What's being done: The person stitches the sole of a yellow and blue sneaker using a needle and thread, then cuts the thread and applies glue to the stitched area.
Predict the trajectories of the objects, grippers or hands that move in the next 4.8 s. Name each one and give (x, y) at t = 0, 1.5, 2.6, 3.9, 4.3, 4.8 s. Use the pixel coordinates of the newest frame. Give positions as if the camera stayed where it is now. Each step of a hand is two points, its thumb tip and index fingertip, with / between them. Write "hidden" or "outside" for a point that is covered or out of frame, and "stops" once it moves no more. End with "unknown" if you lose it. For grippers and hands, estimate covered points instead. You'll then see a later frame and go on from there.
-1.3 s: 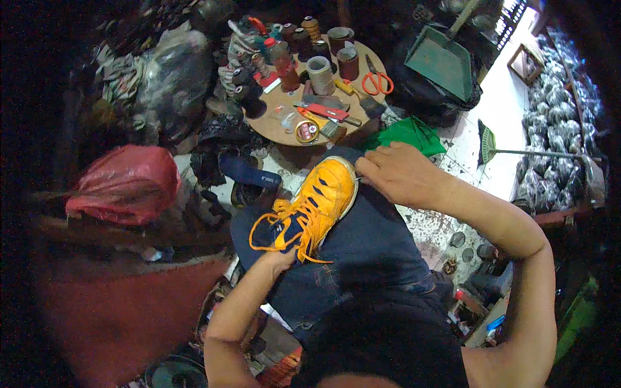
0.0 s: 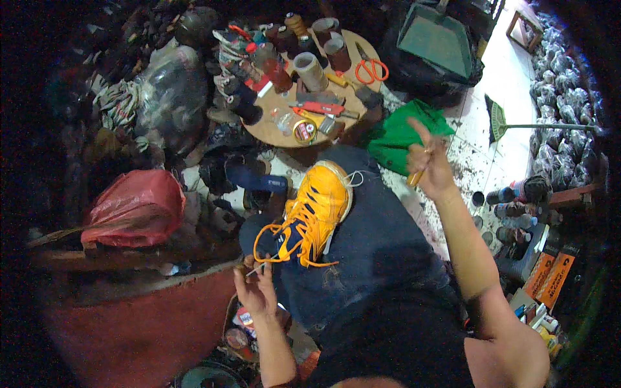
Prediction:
yellow and blue sneaker: (314, 211) (314, 215) (341, 262) (341, 264) (338, 266) (344, 265)
stitching awl with yellow handle: (418, 171) (367, 165) (399, 213) (447, 212) (403, 238) (403, 237)
white stitching thread: (354, 178) (273, 283) (385, 207) (274, 313) (393, 213) (395, 211)
left hand: (232, 269)/(244, 264) (239, 323)/(243, 334) (308, 303)/(306, 299) (253, 338)/(245, 331) (305, 299)/(313, 294) (327, 295)/(343, 285)
right hand: (439, 129)/(410, 120) (342, 196)/(370, 192) (364, 230)/(381, 224) (443, 198)/(439, 192) (399, 243)/(383, 225) (401, 242)/(384, 225)

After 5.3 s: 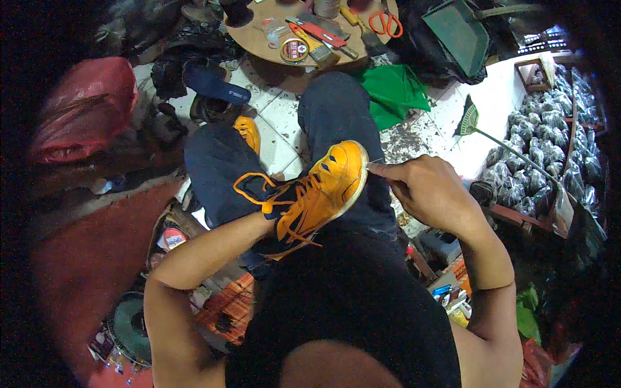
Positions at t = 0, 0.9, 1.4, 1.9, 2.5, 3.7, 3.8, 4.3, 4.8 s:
yellow and blue sneaker: (318, 197) (322, 194) (320, 194) (316, 192) (315, 195) (296, 195) (296, 195) (297, 196) (296, 200)
stitching awl with yellow handle: (380, 175) hidden hidden (383, 168) (369, 163) hidden hidden (377, 177) (364, 157)
white stitching thread: (375, 160) (374, 156) (375, 154) (370, 153) hidden hidden hidden (359, 165) (353, 155)
left hand: (320, 195)/(336, 190) (304, 191)/(322, 187) (310, 198)/(327, 181) (310, 176)/(326, 178) (308, 177)/(328, 176) (289, 221)/(304, 207) (281, 212)/(297, 199) (254, 210)/(248, 224) (244, 203)/(237, 223)
right hand: (398, 183)/(376, 167) (378, 186)/(372, 171) (381, 180)/(372, 166) (386, 178)/(371, 170) (373, 169)/(373, 166) (359, 161)/(356, 150) (355, 165)/(361, 155) (378, 202)/(402, 188) (363, 198)/(385, 163)

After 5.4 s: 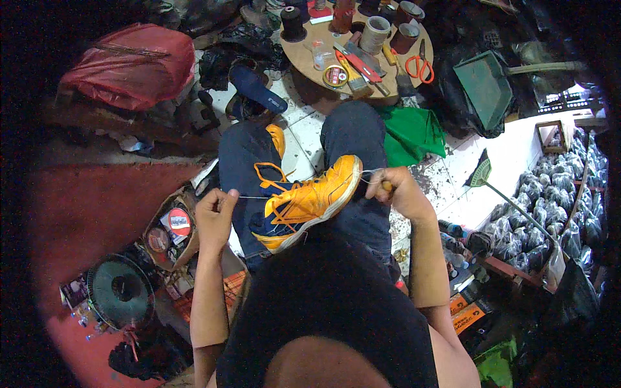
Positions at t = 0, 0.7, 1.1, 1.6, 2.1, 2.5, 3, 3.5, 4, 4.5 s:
yellow and blue sneaker: (309, 202) (309, 202) (311, 200) (310, 202) (307, 206) (309, 202) (309, 202) (311, 202) (315, 203) (328, 203)
stitching awl with yellow handle: (384, 185) (386, 194) (376, 181) (373, 181) (406, 190) (429, 196) (377, 199) (378, 200) (379, 191) (379, 188)
white stitching thread: (252, 197) (369, 179) (367, 180) (245, 209) (228, 217) (211, 221) (227, 217) (377, 175) (379, 176) (386, 185)
left hand: (234, 191)/(228, 210) (256, 196)/(253, 196) (265, 205)/(260, 206) (221, 217)/(209, 228) (178, 226)/(174, 235) (106, 228)/(108, 209) (171, 241)/(164, 234) (260, 222)/(274, 214) (301, 216)/(317, 216) (310, 196)/(330, 194)
right hand: (390, 205)/(382, 194) (377, 193)/(372, 185) (344, 185)/(370, 194) (346, 180)/(369, 195) (348, 178)/(369, 192) (433, 171)/(428, 164) (376, 205)/(369, 184) (380, 204)/(367, 182) (391, 201)/(374, 184) (397, 212)/(384, 192)

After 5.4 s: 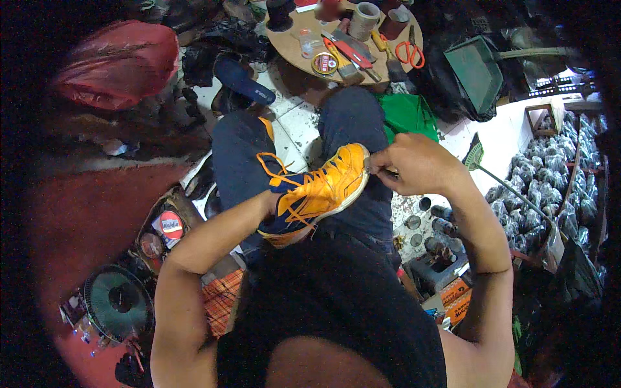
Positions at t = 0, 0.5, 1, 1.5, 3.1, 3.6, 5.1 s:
yellow and blue sneaker: (317, 193) (307, 194) (311, 192) (311, 192) (305, 194) stops
stitching awl with yellow handle: (380, 169) (388, 173) (395, 177) (379, 172) (385, 196) (370, 167) (399, 191)
white stitching thread: hidden hidden (376, 173) (365, 173) (366, 170) (351, 166) (216, 212)
left hand: (312, 177)/(332, 180) (290, 193)/(307, 193) (270, 207)/(278, 204) (258, 201)/(245, 213) (211, 183)/(214, 182) (245, 206)/(232, 214) (150, 232)/(149, 224)
right hand: (387, 175)/(382, 171) (377, 177)/(378, 166) (388, 205)/(416, 193) (373, 210)/(395, 180) (369, 180)/(370, 185) (336, 171)/(359, 182) (403, 177)/(405, 168)

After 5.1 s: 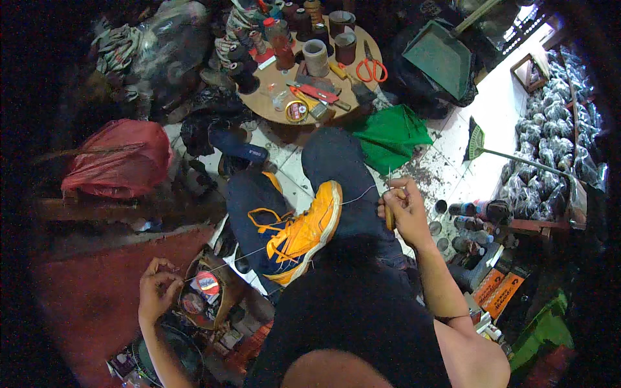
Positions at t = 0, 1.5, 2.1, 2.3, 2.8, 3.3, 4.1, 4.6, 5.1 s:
yellow and blue sneaker: (304, 232) (316, 229) (311, 229) (310, 230) (305, 229) (298, 233) stops
stitching awl with yellow handle: (389, 208) hidden (367, 209) (361, 206) (347, 201) (355, 194) (366, 185) (362, 196) (401, 182)
white stitching thread: (228, 264) (370, 199) (365, 195) (363, 195) hidden hidden (349, 187) (347, 192) (247, 243)
left hand: (182, 287)/(180, 281) (311, 230)/(326, 227) (305, 214)/(323, 213) (306, 213)/(324, 212) (306, 214)/(323, 211) (296, 229)/(312, 224) (271, 247)/(272, 248) (274, 239)/(271, 242) (223, 235)/(230, 241)
right hand: (389, 194)/(389, 184) (372, 224)/(361, 215) (369, 214)/(353, 209) (365, 218)/(353, 212) (351, 205)/(350, 203) (345, 195)/(334, 185) (361, 218)/(382, 187) (362, 228)/(378, 204) (404, 159)/(394, 144)

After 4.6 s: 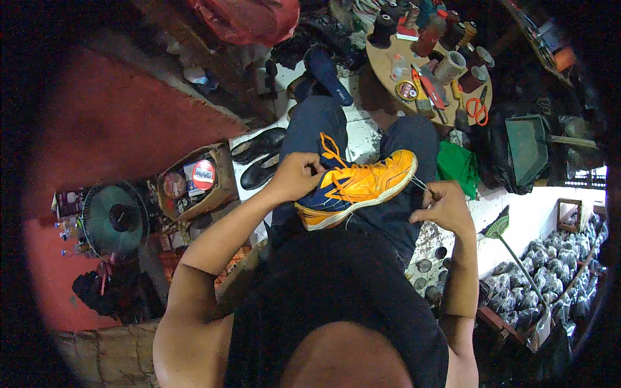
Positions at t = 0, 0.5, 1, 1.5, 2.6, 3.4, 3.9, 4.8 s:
yellow and blue sneaker: (355, 186) (356, 188) (357, 187) (354, 185) (358, 188) (362, 191) (373, 193) (363, 193)
stitching awl with yellow handle: (427, 194) (458, 207) (419, 189) (412, 183) (421, 205) (420, 196) hidden hidden
white stitching thread: (419, 182) (302, 160) (412, 182) (293, 183) (268, 176) hidden hidden hidden
left hand: (324, 175)/(317, 176) (284, 137)/(288, 147) (318, 176)/(325, 174) (271, 187)/(255, 194) (191, 174)/(193, 160) (335, 211)/(345, 208) (374, 207)/(371, 215) (364, 201)/(368, 204)
right hand: (410, 219)/(431, 209) (475, 192)/(471, 176) (404, 180)/(414, 191) (390, 172)/(401, 191) (421, 209)/(417, 187) (428, 203)/(414, 193) (428, 207)/(416, 201) (419, 196)/(416, 191)

